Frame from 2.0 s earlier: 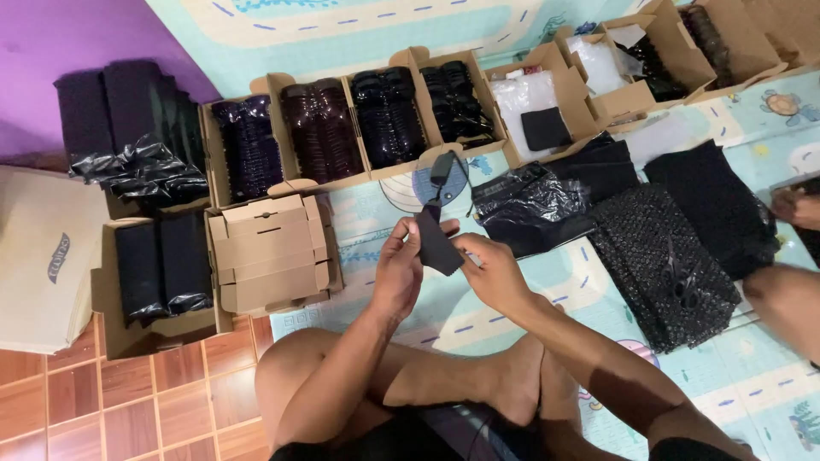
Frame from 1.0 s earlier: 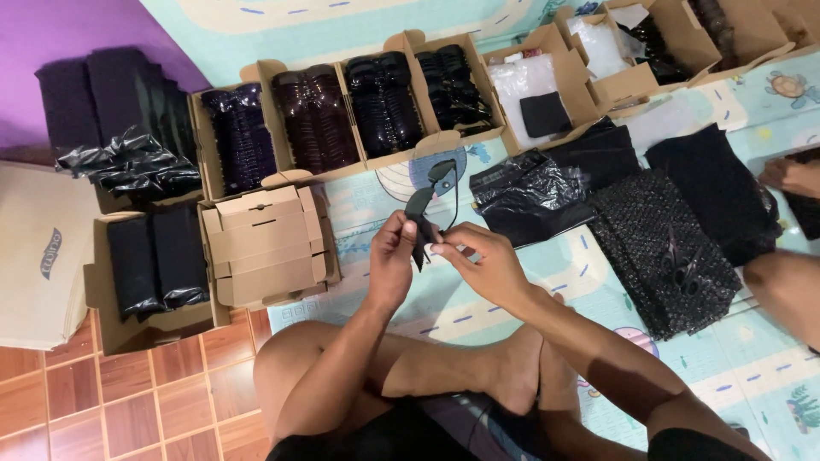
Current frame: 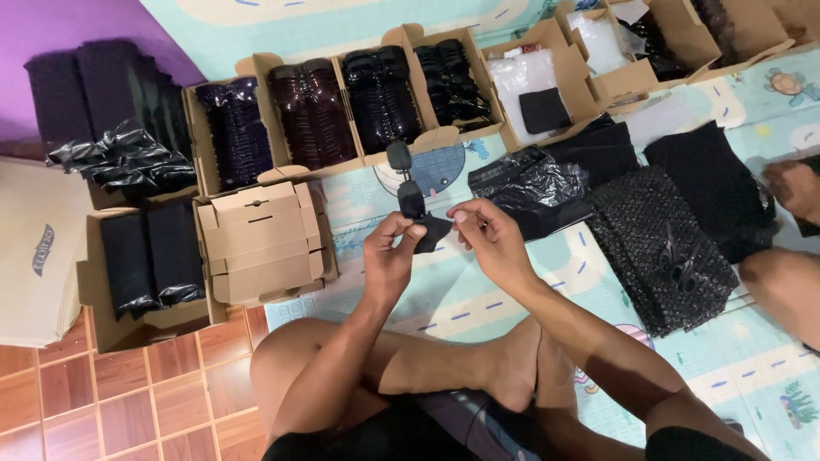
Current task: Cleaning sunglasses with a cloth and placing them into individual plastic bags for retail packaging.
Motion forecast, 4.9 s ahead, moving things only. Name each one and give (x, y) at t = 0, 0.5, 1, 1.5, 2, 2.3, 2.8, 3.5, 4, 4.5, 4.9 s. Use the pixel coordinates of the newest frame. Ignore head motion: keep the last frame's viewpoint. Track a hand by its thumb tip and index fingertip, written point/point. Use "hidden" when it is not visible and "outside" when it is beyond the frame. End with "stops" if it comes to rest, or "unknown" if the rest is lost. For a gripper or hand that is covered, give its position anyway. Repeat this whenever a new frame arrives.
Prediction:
dark sunglasses: (407, 183) (433, 187) (439, 187) (470, 156) (453, 196) (448, 234) (452, 230) (456, 236) (455, 229) (475, 223) (467, 213)
small black cleaning cloth: (432, 232) (440, 241) (446, 240) (449, 244) (379, 202) (412, 220) (429, 252) (447, 258) (441, 251) (454, 253) (436, 244)
left hand: (418, 226)/(413, 231) (444, 234)/(433, 236) (447, 235)/(440, 238) (451, 238)/(446, 243) (360, 210)/(364, 203) (402, 219)/(412, 213) (439, 232)/(445, 250) (441, 234)/(442, 261) (443, 240)/(445, 241) (446, 262)/(444, 267) (437, 250)/(436, 249)
right hand: (460, 217)/(451, 214) (448, 231)/(443, 226) (456, 225)/(451, 222) (502, 183)/(496, 187) (498, 206)/(492, 213) (489, 218)/(484, 227) (488, 191)/(481, 213) (483, 201)/(477, 201) (481, 198)/(475, 190) (494, 187)/(485, 181) (495, 193)/(488, 188)

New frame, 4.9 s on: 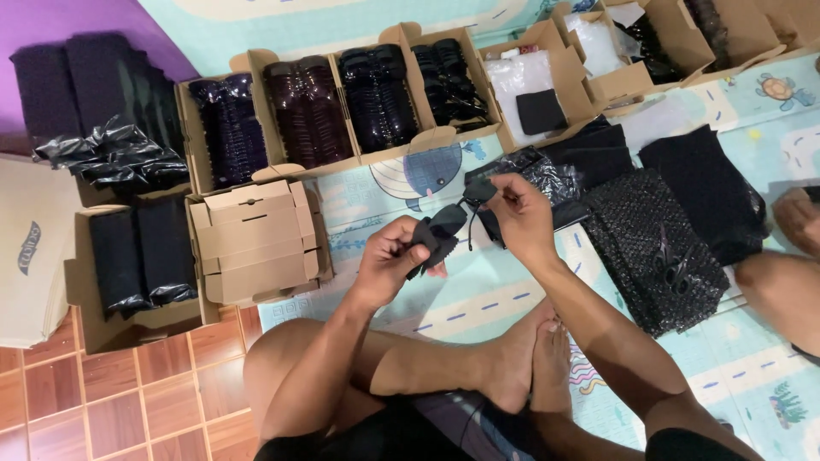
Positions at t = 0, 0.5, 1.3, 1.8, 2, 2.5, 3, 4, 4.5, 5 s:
dark sunglasses: (464, 211) (437, 202) (438, 221) (470, 184) (470, 188) (440, 214) (440, 225) (472, 194) (470, 197) (442, 212)
small black cleaning cloth: (433, 242) (398, 221) (419, 243) (436, 246) (445, 241) (426, 224) (424, 245) (429, 255) (405, 219) (428, 226)
left hand: (434, 248)/(432, 248) (386, 209)/(405, 219) (415, 225)/(432, 235) (432, 231)/(440, 243) (429, 233)/(432, 219) (397, 211)/(414, 217) (421, 223)/(423, 226) (415, 247)/(421, 233) (394, 204)/(405, 212) (412, 238)/(428, 220)
right hand: (491, 192)/(484, 186) (480, 198)/(476, 172) (471, 210)/(458, 202) (500, 182)/(489, 181) (494, 188)/(484, 186) (470, 209)/(458, 203) (463, 221)/(456, 214) (494, 192)/(487, 190) (496, 200)/(491, 194) (462, 220)/(463, 217)

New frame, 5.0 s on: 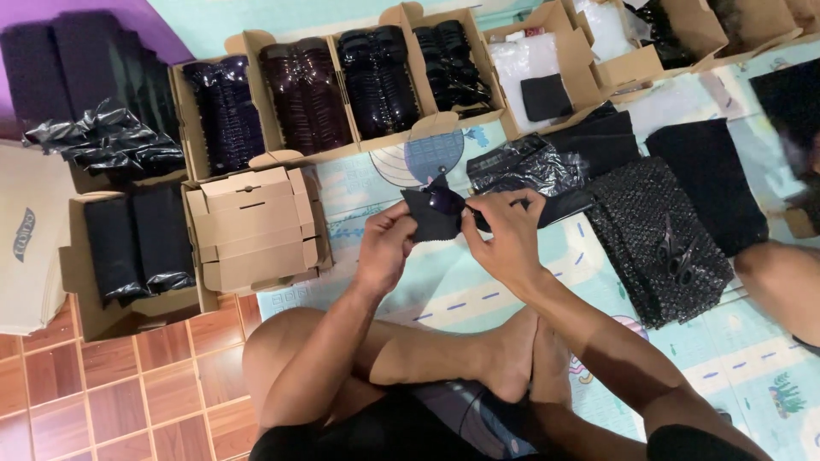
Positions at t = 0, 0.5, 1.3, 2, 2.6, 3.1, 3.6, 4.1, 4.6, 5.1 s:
dark sunglasses: (445, 201) (435, 221) (435, 251) (442, 251) (432, 240) (461, 225) (450, 218) (452, 209) (459, 213) (460, 218)
small black cleaning cloth: (430, 215) (423, 207) (439, 229) (439, 230) (433, 232) (441, 236) (434, 232) (413, 223) (429, 227) (444, 233)
left hand: (414, 228)/(430, 209) (413, 204)/(415, 201) (441, 218)/(451, 216) (423, 214)/(427, 234) (446, 229)/(444, 231) (457, 244)/(463, 238) (453, 232)/(436, 245) (423, 208)/(428, 233) (423, 212)/(434, 231) (422, 220)/(451, 209)
right hand: (465, 209)/(466, 206) (440, 236)/(444, 224) (458, 212)/(449, 209) (450, 220)/(446, 218) (462, 210)/(447, 198) (494, 185)/(479, 181) (483, 193)/(477, 186) (498, 185)/(487, 182) stops

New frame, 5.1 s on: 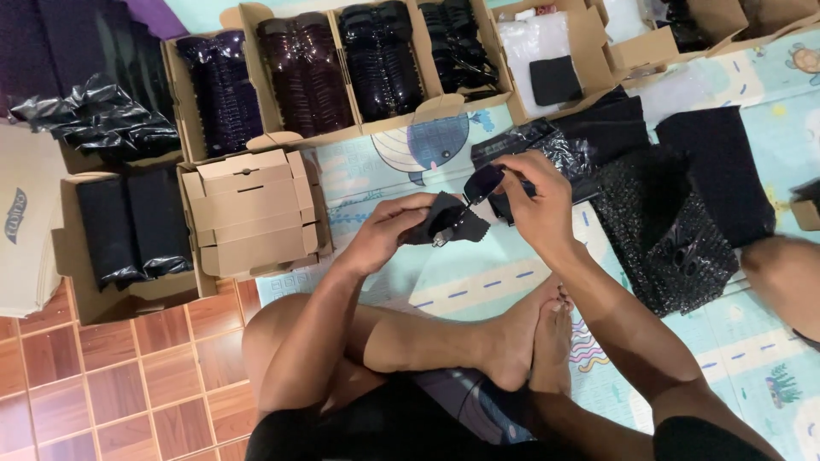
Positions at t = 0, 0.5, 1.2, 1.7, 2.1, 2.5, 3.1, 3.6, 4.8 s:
dark sunglasses: (465, 205) (468, 201) (471, 202) (475, 200) (453, 178) (450, 196) (454, 202) (452, 232) (455, 206)
small black cleaning cloth: (448, 220) (448, 223) (457, 223) (451, 234) (419, 191) (418, 213) (436, 205) (446, 241) (443, 206)
left hand: (426, 206)/(456, 195) (442, 232)/(451, 193) (448, 225)/(463, 196) (443, 231)/(451, 228) (414, 187)/(429, 188) (419, 191)/(418, 218) (427, 197)/(430, 225) (460, 242)/(470, 247) (441, 204)/(435, 193)
right hand: (508, 169)/(496, 163) (510, 166)/(498, 159) (505, 164)/(495, 159) (508, 164)/(499, 161) (500, 171)/(492, 161) (504, 179)/(486, 171) (486, 191)/(470, 186) (480, 190)/(464, 190) (471, 199)/(471, 193)

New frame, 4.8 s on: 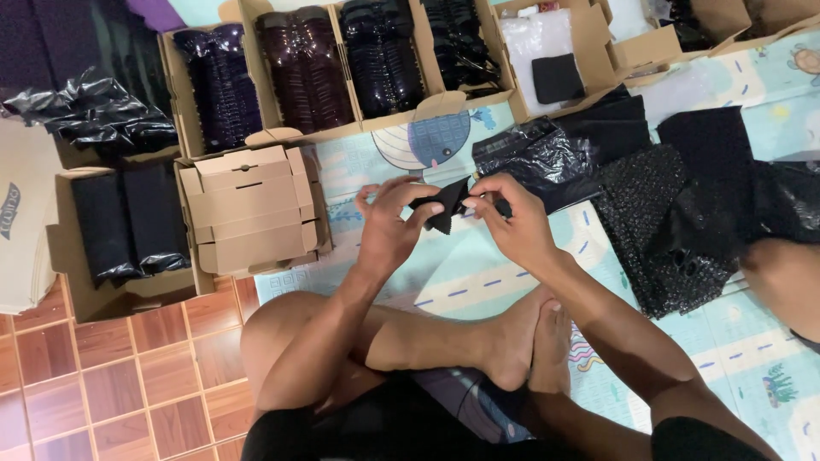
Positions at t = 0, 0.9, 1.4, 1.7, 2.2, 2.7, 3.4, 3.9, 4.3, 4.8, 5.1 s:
dark sunglasses: (456, 205) (447, 222) (446, 222) (445, 220) (448, 234) (457, 185) (452, 196) (448, 206) (439, 206) (432, 205) (428, 218)
small black cleaning cloth: (445, 205) (446, 217) (444, 228) (434, 224) (439, 241) (421, 190) (416, 204) (412, 204) (398, 194) (392, 192) (388, 190)
left hand: (442, 203)/(436, 192) (438, 206)/(449, 210) (457, 220)/(454, 226) (453, 222)/(450, 219) (451, 230)/(462, 233) (404, 189)/(421, 197) (409, 189)/(428, 196) (412, 185)/(423, 181) (400, 172)/(410, 172) (389, 168)/(400, 175) (391, 171)/(397, 180)
right hand: (473, 198)/(473, 192) (473, 197)/(470, 191) (462, 209)/(456, 203) (471, 197)/(460, 189) (467, 202)/(456, 204) (512, 163)/(517, 143) (493, 174)/(495, 184) (488, 175)/(485, 170) (481, 182)/(471, 165) (474, 192)/(455, 180) (470, 205)/(446, 199)

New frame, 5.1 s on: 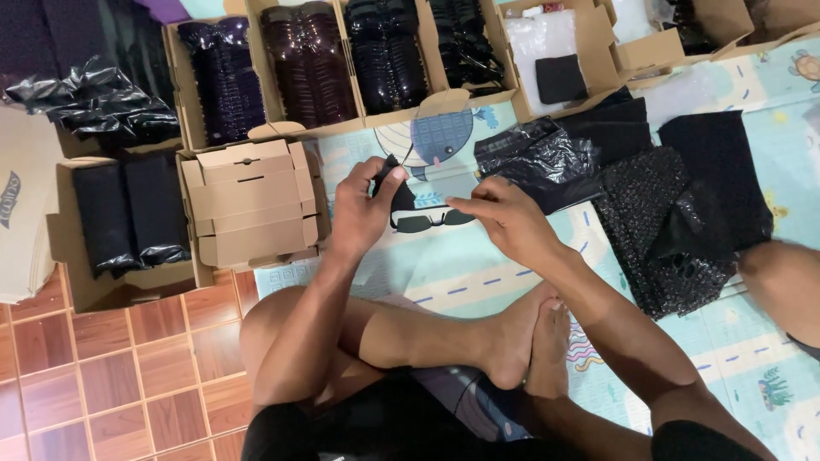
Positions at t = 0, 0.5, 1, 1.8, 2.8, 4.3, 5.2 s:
dark sunglasses: (432, 215) (425, 235) (429, 225) (436, 201) (449, 158) (436, 171) (425, 179)
small black cleaning cloth: (393, 187) (386, 191) (395, 187) (383, 163) (436, 196) (432, 187) (424, 190)
left hand: (396, 167)/(402, 177) (381, 162)/(398, 162) (398, 177)/(404, 142) (352, 147)/(365, 154) (433, 188)/(433, 173) (436, 195)/(437, 174) (413, 183)/(422, 182)
right hand: (475, 203)/(450, 197) (461, 225)/(451, 225) (468, 218)/(453, 220) (476, 198)/(472, 188) (483, 181)/(494, 178) (470, 197)/(479, 190) (449, 217)/(451, 215)

